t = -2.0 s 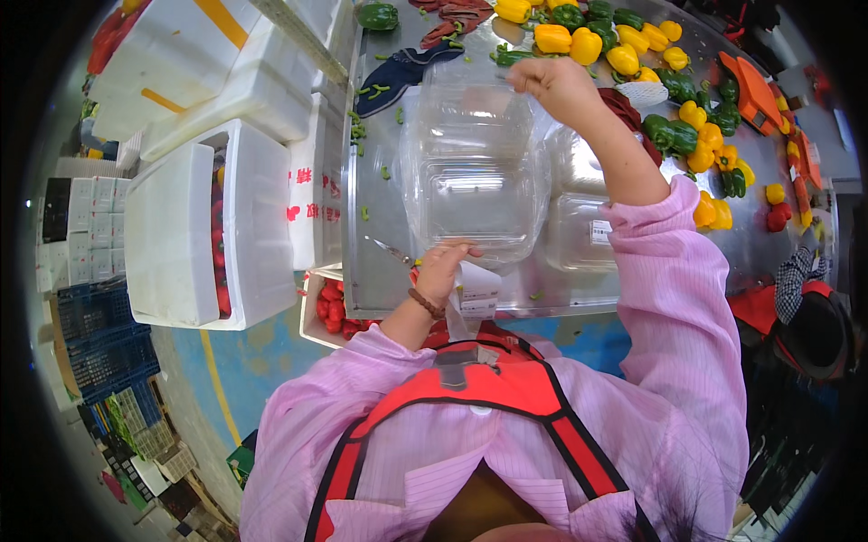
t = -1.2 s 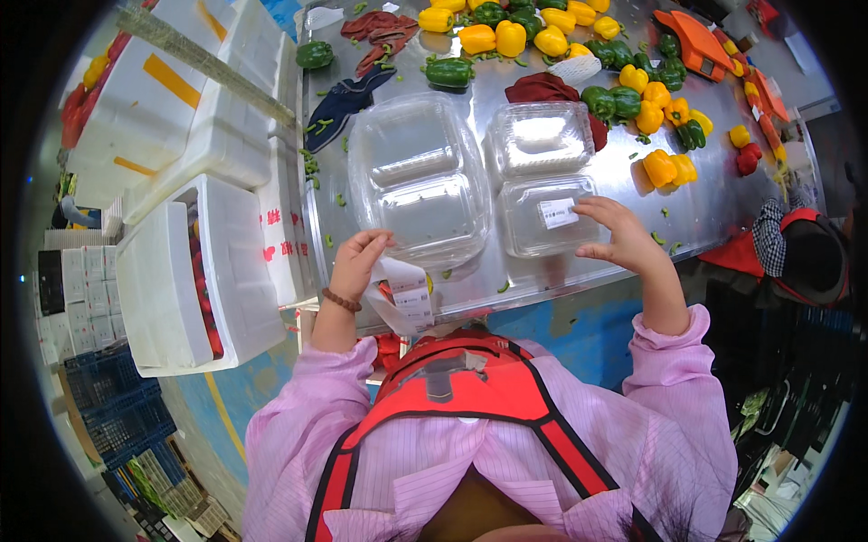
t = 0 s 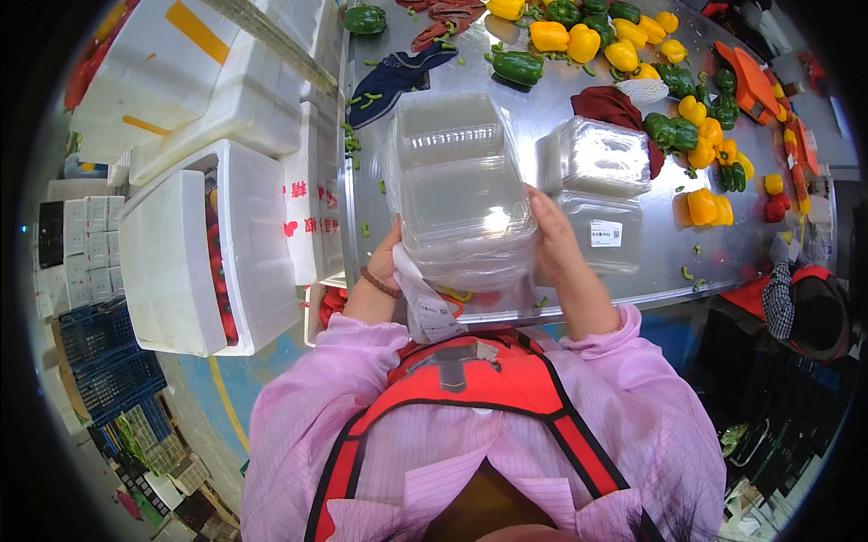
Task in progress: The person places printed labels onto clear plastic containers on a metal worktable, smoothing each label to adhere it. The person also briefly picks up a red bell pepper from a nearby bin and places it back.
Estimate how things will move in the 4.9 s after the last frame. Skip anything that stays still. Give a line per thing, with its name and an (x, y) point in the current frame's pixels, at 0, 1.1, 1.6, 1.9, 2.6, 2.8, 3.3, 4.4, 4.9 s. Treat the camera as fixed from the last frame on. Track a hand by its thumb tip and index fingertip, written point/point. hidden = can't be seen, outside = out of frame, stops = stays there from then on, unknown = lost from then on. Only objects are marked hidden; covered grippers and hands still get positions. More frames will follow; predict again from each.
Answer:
strip of printed labels: (426, 304) (420, 300) (431, 337) (430, 328) (440, 312) (451, 302) (439, 305) (464, 309) (473, 307)
clear clamshell container: hidden (459, 195) (459, 195) (459, 195) (459, 195) (459, 195) (460, 196) (588, 116) (618, 158)
white printed label: hidden hidden hidden (427, 311) (460, 231) (457, 228) (456, 222) hidden hidden
left hand: (395, 217)/(428, 212) (362, 232)/(377, 233) (404, 324)/(393, 292) (425, 304)/(427, 295) (434, 290)/(441, 283) (437, 273)/(447, 268) (435, 288)/(433, 283) (448, 293)/(454, 288) (456, 291)/(454, 286)
right hand: (532, 202)/(519, 187) (462, 318)/(457, 289) (449, 322)/(439, 313) (446, 316)/(443, 297) (472, 229)/(474, 219) (469, 228)/(475, 215) (497, 275)/(519, 244) (647, 172)/(653, 165) (686, 219)/(684, 204)

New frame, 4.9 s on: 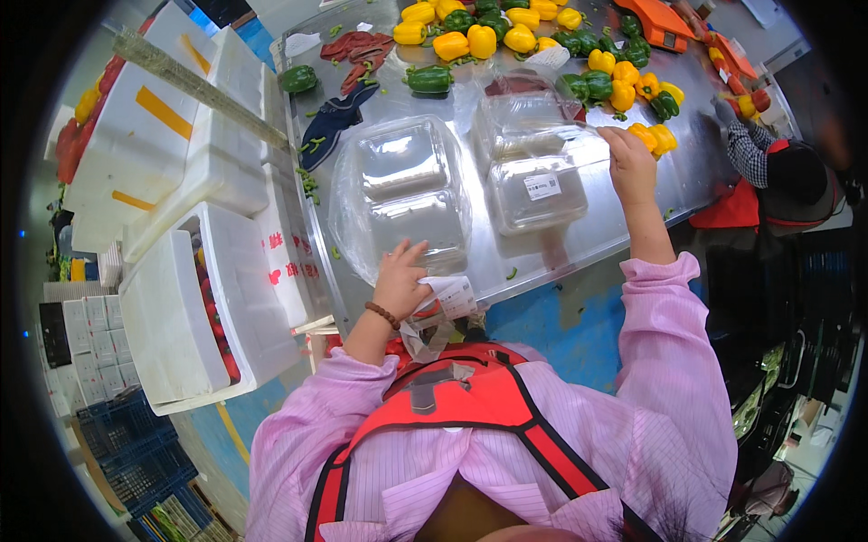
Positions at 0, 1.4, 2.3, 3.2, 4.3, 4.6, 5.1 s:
strip of printed labels: (449, 298) (437, 292) (423, 293) (447, 291) (418, 290) (409, 286) (413, 294)
clear clamshell container: (532, 119) (531, 157) (531, 157) (531, 157) hidden hidden hidden
clear clamshell container: (411, 194) (411, 194) (408, 193) (403, 145) (527, 157) stops
white printed label: hidden (428, 243) (414, 218) hidden (545, 184) stops
left hand: (428, 287)/(425, 284) (393, 283)/(389, 276) (402, 287)/(397, 285) (433, 281)/(425, 279) (396, 265)/(405, 259) (382, 262)/(388, 251) (403, 275)/(403, 266)
right hand: (612, 145)/(603, 131) (440, 239)/(439, 237) (455, 260)/(473, 230) (443, 161)/(434, 155) (515, 142)/(521, 117) (426, 255)/(416, 220) (420, 273)/(418, 259)

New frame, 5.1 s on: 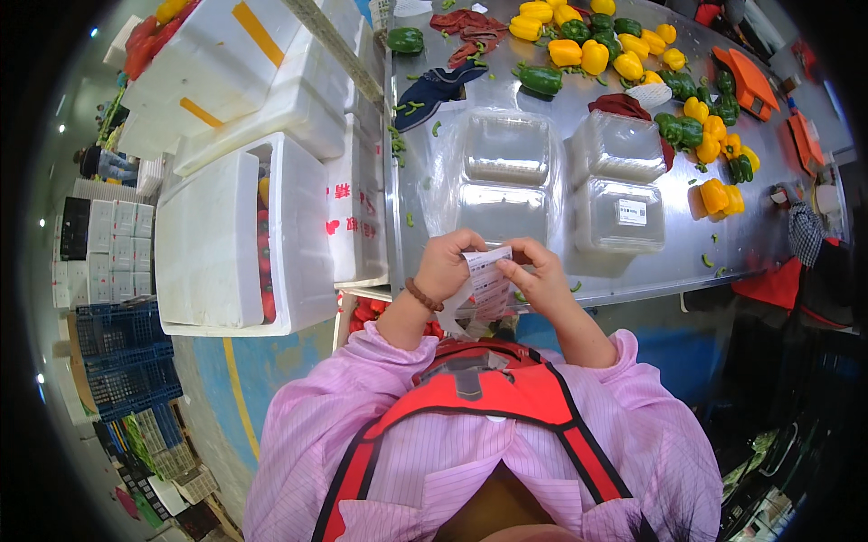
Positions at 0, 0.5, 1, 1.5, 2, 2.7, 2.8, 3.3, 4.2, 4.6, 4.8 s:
strip of printed labels: (487, 282) (492, 283) (491, 289) (479, 283) (478, 282) (474, 266) (473, 266) (476, 271) (504, 290) (506, 267) (508, 267)
clear clamshell container: (506, 183) (506, 183) (506, 183) (508, 181) (507, 183) (508, 180) (508, 179) (509, 174) (639, 141) (623, 182) (624, 181)
white printed label: (488, 257) (507, 212) (501, 218) (499, 209) (500, 216) (506, 191) (506, 190) (504, 186) (662, 161) (634, 214) (633, 213)
left hand: (481, 260)/(484, 251) (482, 250)/(486, 249) (479, 265)/(484, 259) (471, 264)/(471, 257) (475, 263)/(473, 257) (461, 232)/(461, 232) (463, 230)/(462, 232) (473, 238)/(472, 237) (497, 260)/(500, 262) (493, 234)/(497, 216) (495, 235)/(498, 218)
right hand: (501, 263)/(502, 248) (517, 211)/(519, 210) (524, 217)/(530, 212) (534, 253)/(554, 229) (541, 262)/(553, 238) (548, 233)/(563, 212) (545, 226)/(561, 201) (502, 201)/(510, 183) (688, 188)/(682, 173) (634, 239)/(641, 201) (543, 251)/(546, 208)

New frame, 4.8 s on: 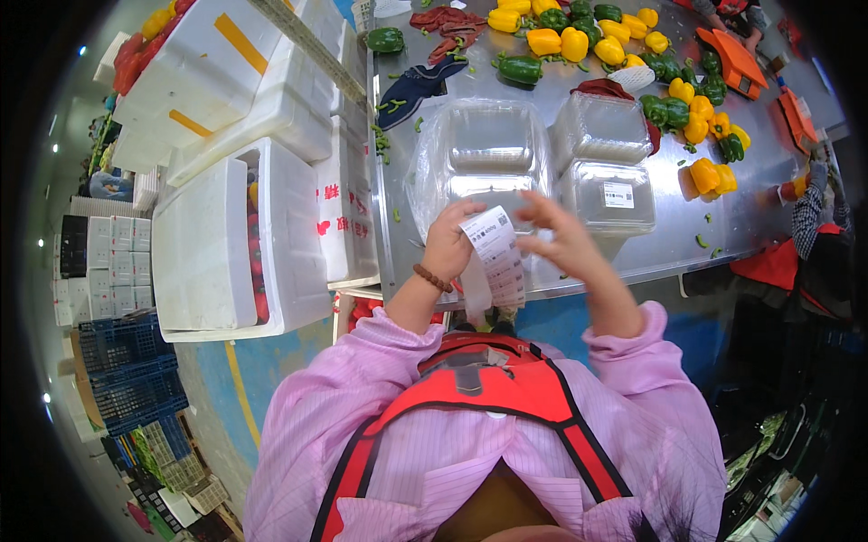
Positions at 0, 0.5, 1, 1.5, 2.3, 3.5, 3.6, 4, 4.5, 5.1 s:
strip of printed labels: (495, 256) (479, 272) (481, 274) (485, 274) (465, 271) (503, 281) (504, 279) (499, 256) (473, 258) (475, 287)
clear clamshell container: (491, 172) (491, 172) (491, 172) (491, 172) (490, 170) (609, 162) stops
white printed label: (487, 225) (476, 248) (477, 253) (493, 208) (492, 187) (618, 196) stops
white printed label: hidden hidden hidden hidden hidden hidden hidden hidden (465, 229) (500, 207)
left hand: (480, 225)/(483, 207) (479, 246)/(480, 235) (474, 251)/(478, 243) (474, 249)/(480, 245) (468, 249)/(462, 241) (483, 255)/(487, 253) (482, 255)/(487, 254) (485, 233)/(488, 228) (470, 229)/(470, 213) (450, 257)/(457, 252)
right hand: (528, 237)/(529, 195) (489, 250)/(488, 233) (494, 247)/(495, 240) (502, 202)/(506, 198) (531, 235)/(546, 207) (637, 214)/(638, 184) (623, 209)/(628, 172) (564, 167)/(569, 144) (482, 241)/(481, 211) (514, 204)/(515, 202)

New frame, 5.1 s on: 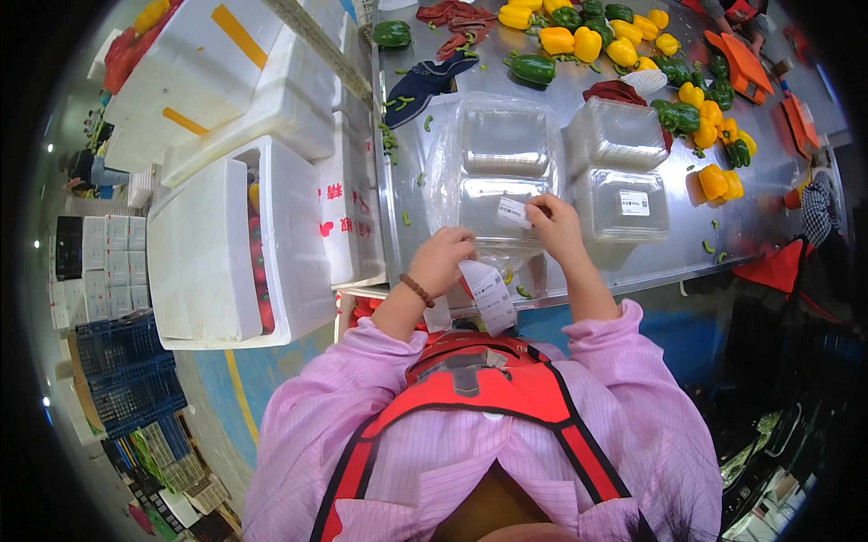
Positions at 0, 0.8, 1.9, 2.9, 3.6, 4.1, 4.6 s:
strip of printed labels: (488, 294) (487, 284) (521, 283) (496, 255) (494, 276) (502, 282) (485, 287)
clear clamshell container: (505, 175) (507, 176) (650, 133) (617, 168) (624, 168) stops
white printed label: (515, 213) (503, 201) hidden (630, 199) stops
white printed label: hidden hidden hidden (485, 225) (494, 260) (501, 212) (502, 211)
left hand: (463, 263)/(470, 259) (479, 267)/(474, 260) (504, 255)/(506, 253) (487, 223)/(488, 207) (495, 257)/(497, 246) (485, 254)/(491, 250) (465, 266)/(465, 262)
right hand: (529, 210)/(529, 208) (541, 253)/(555, 226) (709, 185)/(707, 172) (609, 145)/(618, 124) (513, 256)/(512, 245) (512, 208)/(518, 207) (541, 255)/(549, 232)

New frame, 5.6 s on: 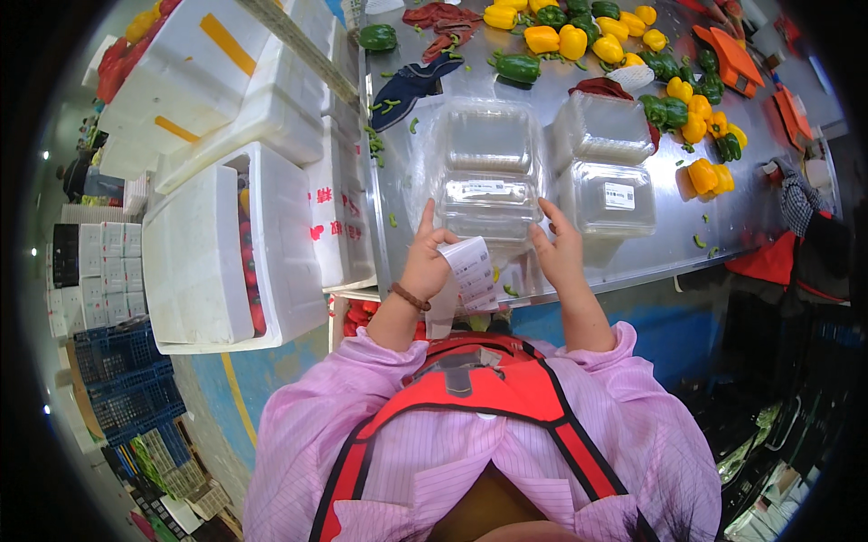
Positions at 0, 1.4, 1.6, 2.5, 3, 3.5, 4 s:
strip of printed labels: (469, 271) (463, 271) (465, 271) (467, 271) (487, 294) (505, 286) (501, 289)
clear clamshell container: (488, 172) (493, 173) (493, 173) (494, 171) (494, 170) (492, 167) (495, 140)
left hand: (464, 253)/(461, 249) (457, 253)/(456, 250) (457, 249)/(454, 247) (456, 247)/(454, 247) (474, 288)/(479, 284) (489, 263)/(492, 259) (490, 266)/(494, 266)
right hand: (533, 228)/(541, 202) (536, 240)/(546, 220) (535, 232)/(539, 218) (507, 232)/(503, 222) (512, 223)/(512, 221) (522, 209)/(524, 207) (509, 169)/(506, 161)

